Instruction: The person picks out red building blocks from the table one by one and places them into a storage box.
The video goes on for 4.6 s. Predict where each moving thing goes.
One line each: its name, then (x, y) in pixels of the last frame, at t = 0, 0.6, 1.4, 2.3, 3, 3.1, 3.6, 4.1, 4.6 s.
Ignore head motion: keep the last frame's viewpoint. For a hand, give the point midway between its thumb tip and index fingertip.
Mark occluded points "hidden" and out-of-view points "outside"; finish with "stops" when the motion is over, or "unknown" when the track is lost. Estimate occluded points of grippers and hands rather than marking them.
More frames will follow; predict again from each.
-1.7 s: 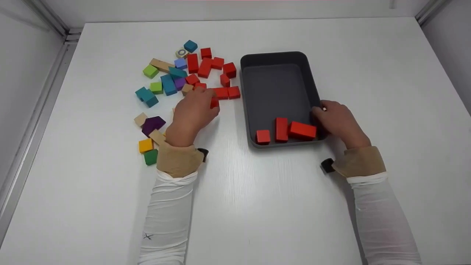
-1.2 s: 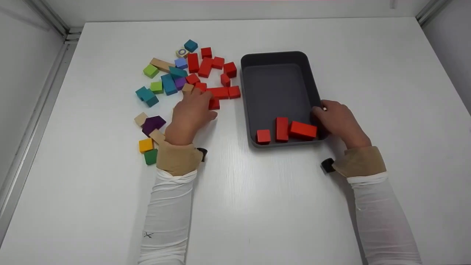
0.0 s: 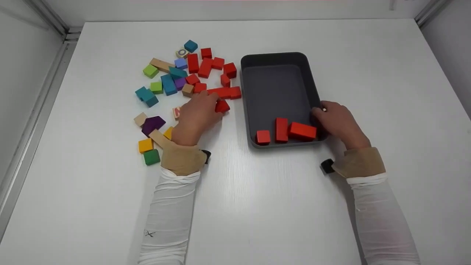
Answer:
long red block: (221, 107) (232, 104) (243, 103) (264, 113) (266, 125) (266, 125) (267, 126) (266, 127) (263, 129)
left hand: (225, 112) (235, 107) (245, 107) (266, 115) (268, 127) (267, 127) (266, 130) (267, 125) (261, 113)

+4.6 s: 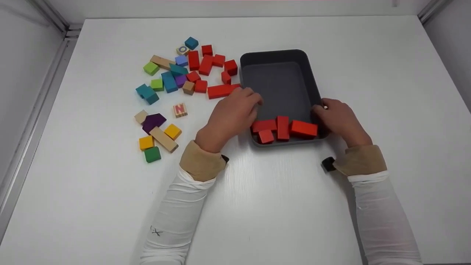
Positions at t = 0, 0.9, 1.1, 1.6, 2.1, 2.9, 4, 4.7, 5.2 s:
long red block: (219, 91) hidden hidden (225, 92) (227, 98) (229, 100) (258, 103) (265, 110) (265, 115)
left hand: (262, 110) (235, 97) (233, 99) (231, 104) (229, 104) (230, 105) (259, 107) (265, 114) (263, 116)

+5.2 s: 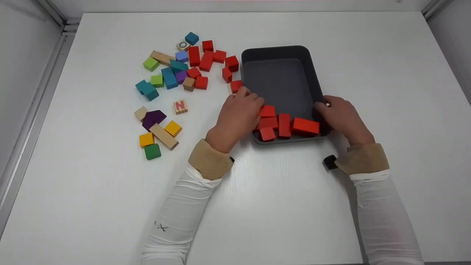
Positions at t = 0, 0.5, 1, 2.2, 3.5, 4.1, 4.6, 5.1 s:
red cube block: (232, 63) (232, 63) (232, 63) (232, 63) (234, 68) (234, 61) (249, 51) (282, 63)
left hand: (265, 113) (265, 115) (264, 105) (241, 60) (240, 68) (241, 63) (256, 53) (288, 65)

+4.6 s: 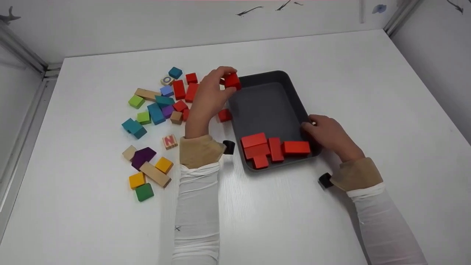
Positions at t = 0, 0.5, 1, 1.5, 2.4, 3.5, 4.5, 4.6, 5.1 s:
red cube block: (232, 82) (265, 90) (279, 109) (276, 122) (272, 134) stops
small flat red block: (213, 106) (213, 106) (213, 106) (213, 106) (213, 106) hidden (213, 104) (213, 103) (214, 95)
left hand: (239, 83) (271, 91) (283, 108) (279, 120) (283, 131) (245, 101) (222, 106) (221, 106) (224, 97)

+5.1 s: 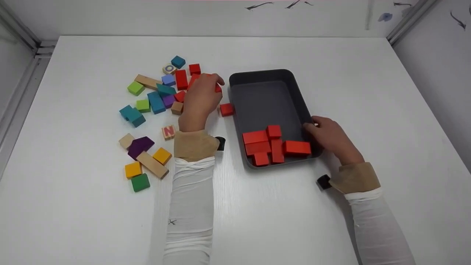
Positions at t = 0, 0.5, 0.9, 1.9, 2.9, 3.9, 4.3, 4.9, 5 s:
small flat red block: (218, 88) (254, 85) (276, 92) hidden hidden (289, 140) stops
left hand: (228, 92) (259, 87) (281, 96) (294, 131) (290, 135) (294, 118) (274, 103) (242, 92) (237, 92)

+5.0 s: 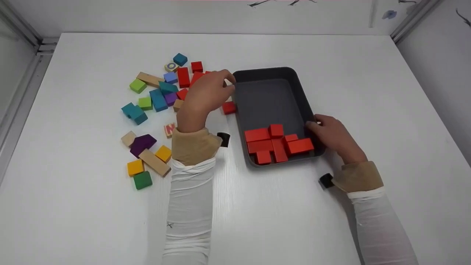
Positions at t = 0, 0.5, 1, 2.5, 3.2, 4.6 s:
small red block: (229, 107) (229, 107) (232, 108) (281, 94) hidden (290, 134)
left hand: (239, 90) (234, 101) (238, 109) (285, 95) (299, 114) (293, 113)

